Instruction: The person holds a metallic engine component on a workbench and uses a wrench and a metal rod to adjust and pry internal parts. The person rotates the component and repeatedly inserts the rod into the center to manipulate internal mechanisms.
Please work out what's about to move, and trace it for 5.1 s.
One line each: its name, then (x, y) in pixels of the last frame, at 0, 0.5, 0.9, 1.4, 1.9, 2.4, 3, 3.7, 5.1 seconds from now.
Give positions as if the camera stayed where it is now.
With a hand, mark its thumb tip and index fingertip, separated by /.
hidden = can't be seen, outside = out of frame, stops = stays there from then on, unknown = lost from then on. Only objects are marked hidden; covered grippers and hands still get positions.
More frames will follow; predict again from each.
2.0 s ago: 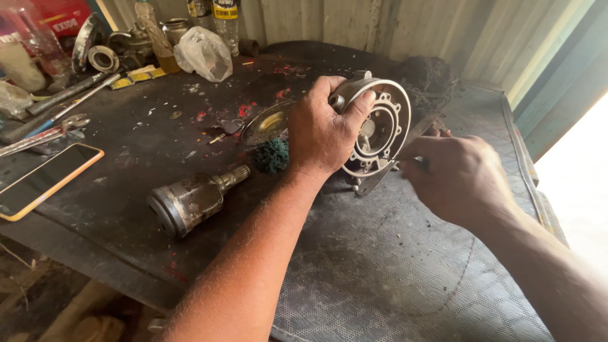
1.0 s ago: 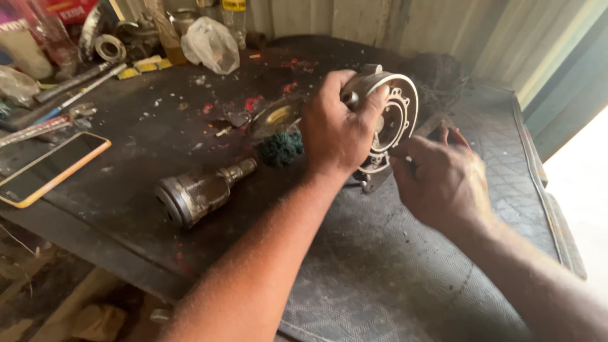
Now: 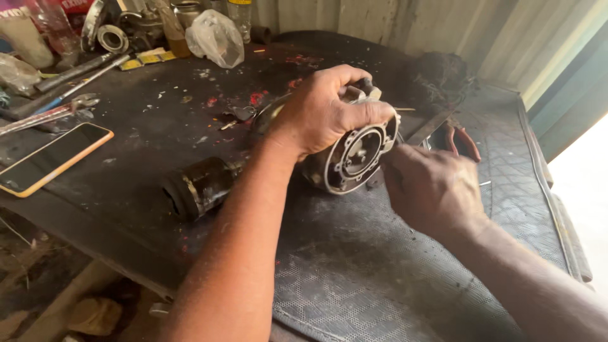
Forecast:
round metal engine housing: (357, 150) (352, 140) (349, 140) (343, 132) (366, 140) (359, 132) (364, 135) (361, 131) (362, 131)
thin metal pick rod: (372, 166) (361, 172) (352, 169) (360, 163) (381, 162) (361, 168) (394, 157) (398, 152) (379, 155)
left hand: (386, 113)/(371, 91) (368, 94)/(355, 70) (358, 90)/(347, 69) (339, 87)/(331, 64) (359, 111)/(338, 84) (338, 101)/(338, 105) (346, 100)/(345, 105) (346, 91)/(342, 101) (344, 90)/(340, 103)
right hand: (384, 164)/(389, 172) (369, 172)/(369, 167) (367, 172)/(366, 168) (368, 168)/(370, 159) (389, 166)/(392, 160) (366, 174)/(372, 162) (405, 164)/(409, 156) (407, 160)/(410, 155) (384, 158)/(388, 159)

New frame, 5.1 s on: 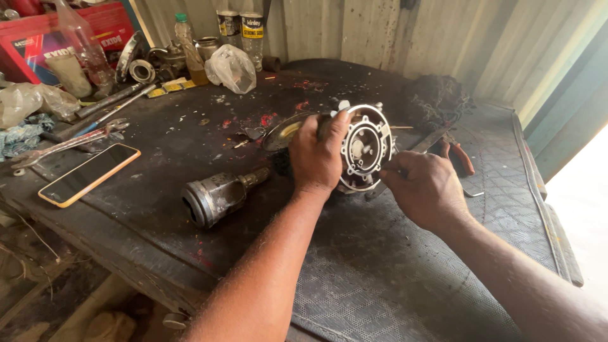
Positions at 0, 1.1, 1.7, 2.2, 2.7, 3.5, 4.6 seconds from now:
round metal engine housing: (361, 148) (371, 152) (376, 155) (372, 154) (367, 152) stops
thin metal pick rod: (379, 170) (373, 182) (372, 185) (371, 190) (371, 176) stops
left hand: (343, 112)/(342, 124) (351, 121)/(348, 121) (358, 126)/(354, 124) (356, 124)/(354, 124) (342, 121)/(346, 124) stops
right hand: (384, 173)/(388, 174) (374, 188)/(379, 187) (380, 195)/(378, 191) (379, 196)/(377, 190) (376, 184)/(373, 171) (380, 183)/(375, 176) (378, 184)/(378, 180)

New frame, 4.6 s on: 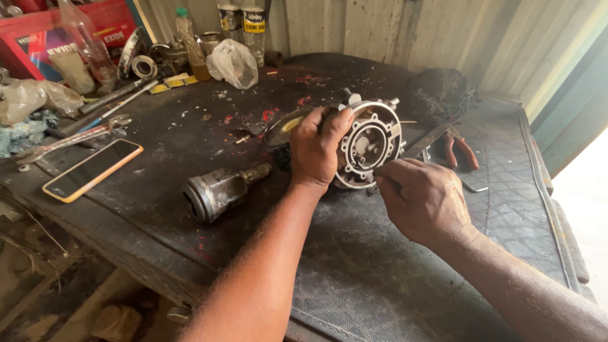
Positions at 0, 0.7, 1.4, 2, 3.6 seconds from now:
round metal engine housing: (366, 144) (365, 144) (364, 143) (365, 144) (362, 166)
thin metal pick rod: (373, 175) (373, 175) (375, 174) (359, 171) (411, 152)
right hand: (380, 179)/(380, 175) (379, 179)/(379, 177) (383, 179)/(379, 176) (368, 180)/(364, 172) (413, 151)/(415, 147)

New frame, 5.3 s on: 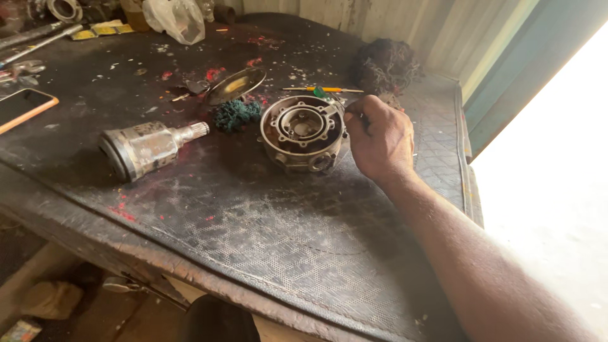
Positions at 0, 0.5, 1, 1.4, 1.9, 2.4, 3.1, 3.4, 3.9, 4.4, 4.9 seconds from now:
round metal engine housing: (303, 132) (303, 132) (303, 132) (301, 133) (300, 131) (286, 102) (287, 103) (284, 102) (289, 99) stops
thin metal pick rod: (348, 112) (347, 111) (348, 106) (349, 102) (359, 102) (336, 130) (315, 133) (308, 134) (317, 137) (306, 138) (292, 138)
right hand: (349, 116)/(352, 113) (347, 115)/(351, 111) (363, 111)/(360, 105) (355, 111)/(359, 106) (366, 105)/(368, 98) (342, 128)/(346, 124) (322, 140)/(319, 133) (317, 140)/(316, 133) (323, 142)/(322, 135) (309, 145)/(306, 138) (302, 142)/(294, 139)

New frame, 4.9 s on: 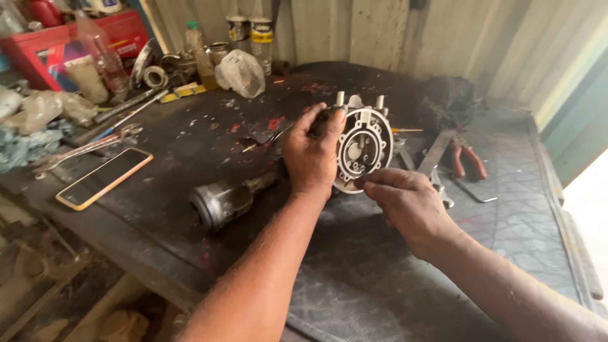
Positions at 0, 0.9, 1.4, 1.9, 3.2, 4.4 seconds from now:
round metal engine housing: (361, 149) (359, 155) (362, 155) (361, 155) (354, 152) (374, 177)
thin metal pick rod: (359, 184) (377, 226) (373, 178) (358, 184) (398, 231) (398, 231)
flat steel ruler: (430, 161) (430, 161) (430, 161) (430, 161) (417, 181) (502, 195)
left hand: (340, 112)/(330, 103) (344, 112)/(341, 111) (352, 109)/(346, 106) (351, 109)/(348, 107) (325, 110)/(327, 108) (359, 132)/(359, 141)
right hand: (369, 188)/(361, 185) (391, 233)/(386, 225) (388, 186)/(388, 178) (381, 192)/(375, 181) (416, 204)/(404, 188) (410, 203)/(415, 179)

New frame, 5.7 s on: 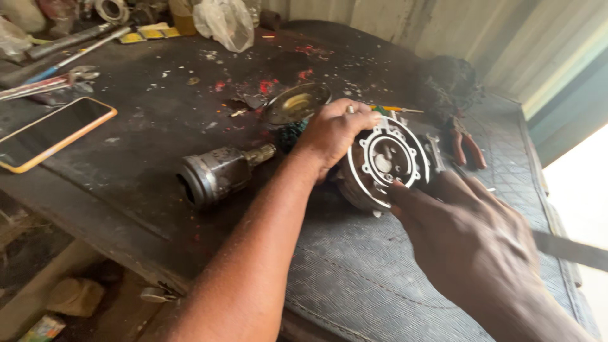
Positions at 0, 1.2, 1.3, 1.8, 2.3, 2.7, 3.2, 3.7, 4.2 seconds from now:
flat steel ruler: (541, 242) (536, 252) (536, 245) (542, 237) (509, 239) (507, 252) (506, 249) (513, 261) (508, 256)
right hand: (398, 214)/(394, 192) (398, 215)/(393, 196) (397, 214)/(393, 195) (408, 211)/(409, 194) (396, 200)/(398, 187) (395, 198)/(395, 192) (398, 198)/(395, 193) (400, 199)/(393, 196) (400, 201)/(391, 198)

